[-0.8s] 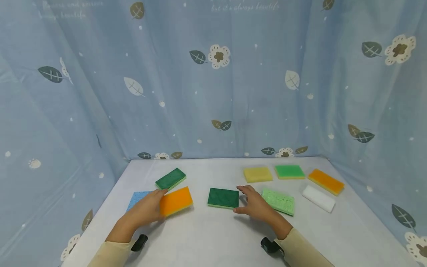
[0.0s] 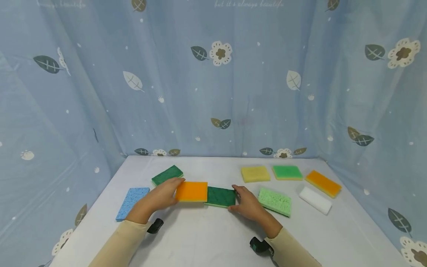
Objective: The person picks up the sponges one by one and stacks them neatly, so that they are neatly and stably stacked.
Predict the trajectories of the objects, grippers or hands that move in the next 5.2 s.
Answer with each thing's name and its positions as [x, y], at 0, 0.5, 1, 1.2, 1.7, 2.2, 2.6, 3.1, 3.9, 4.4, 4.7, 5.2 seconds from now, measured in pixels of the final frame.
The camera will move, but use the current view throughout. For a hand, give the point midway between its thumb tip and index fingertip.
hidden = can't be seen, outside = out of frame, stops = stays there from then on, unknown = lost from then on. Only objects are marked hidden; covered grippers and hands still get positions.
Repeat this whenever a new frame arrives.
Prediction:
orange and yellow sponge: [191, 191] [199, 187] [207, 192] [210, 190] [215, 192] [218, 193] stops
left hand: [179, 191] [186, 189] [195, 194] [198, 192] [203, 194] [206, 194] [207, 196] [208, 196] [208, 196] [206, 198] stops

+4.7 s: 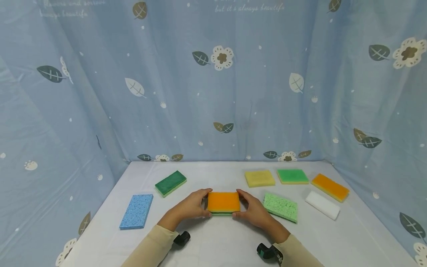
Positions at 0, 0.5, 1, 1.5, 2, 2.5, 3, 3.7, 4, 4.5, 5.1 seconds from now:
dark green scouring sponge: [171, 183] [171, 183] [171, 183] [171, 183] [171, 182] [171, 183] [171, 182] [172, 182] [174, 180] [181, 176] [194, 178]
left hand: [210, 205] [207, 204] [190, 191] [170, 183] [164, 186] [160, 190] [160, 190] [162, 186] [164, 184] [172, 183] [184, 184]

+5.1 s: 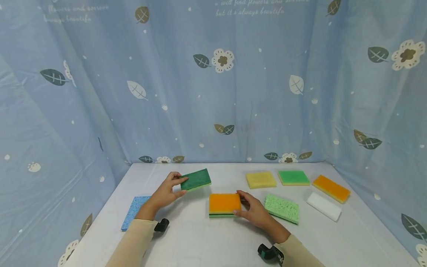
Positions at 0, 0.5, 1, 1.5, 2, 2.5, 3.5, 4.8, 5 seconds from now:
dark green scouring sponge: [195, 179] [204, 185] [210, 187] [216, 191] [220, 193] [224, 196] stops
left hand: [185, 186] [194, 190] [200, 192] [207, 194] [211, 196] [214, 199] [215, 204] [211, 202] [204, 201]

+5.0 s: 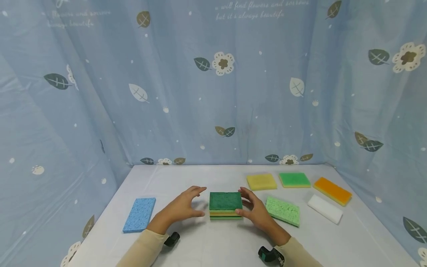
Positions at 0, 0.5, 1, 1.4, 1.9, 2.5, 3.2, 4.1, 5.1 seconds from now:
blue sponge: [139, 215] [139, 215] [139, 215] [142, 213] [151, 208] [167, 197] [186, 187] [217, 191] [225, 197]
left hand: [204, 203] [174, 201] [145, 208] [137, 219] [141, 215] [156, 202] [174, 192] [206, 194] [215, 198]

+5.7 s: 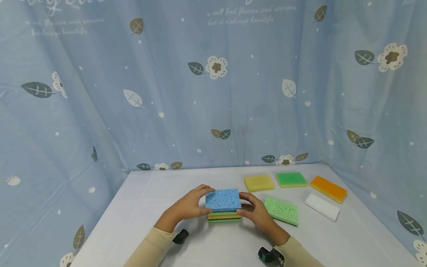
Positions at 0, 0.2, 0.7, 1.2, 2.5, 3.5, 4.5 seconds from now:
right hand: [236, 204] [236, 204] [237, 203] [237, 203] [275, 209] [292, 217] [288, 209]

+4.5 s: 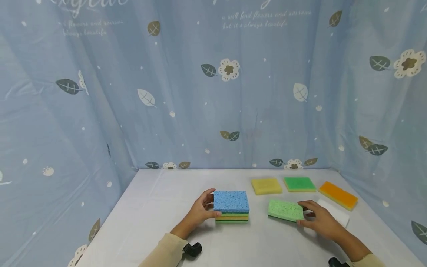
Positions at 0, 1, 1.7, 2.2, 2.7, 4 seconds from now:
light green textured sponge: [286, 211] [278, 202] [265, 197] [262, 196] [249, 196] [233, 197]
right hand: [296, 214] [290, 204] [276, 199] [273, 197] [260, 197] [243, 198]

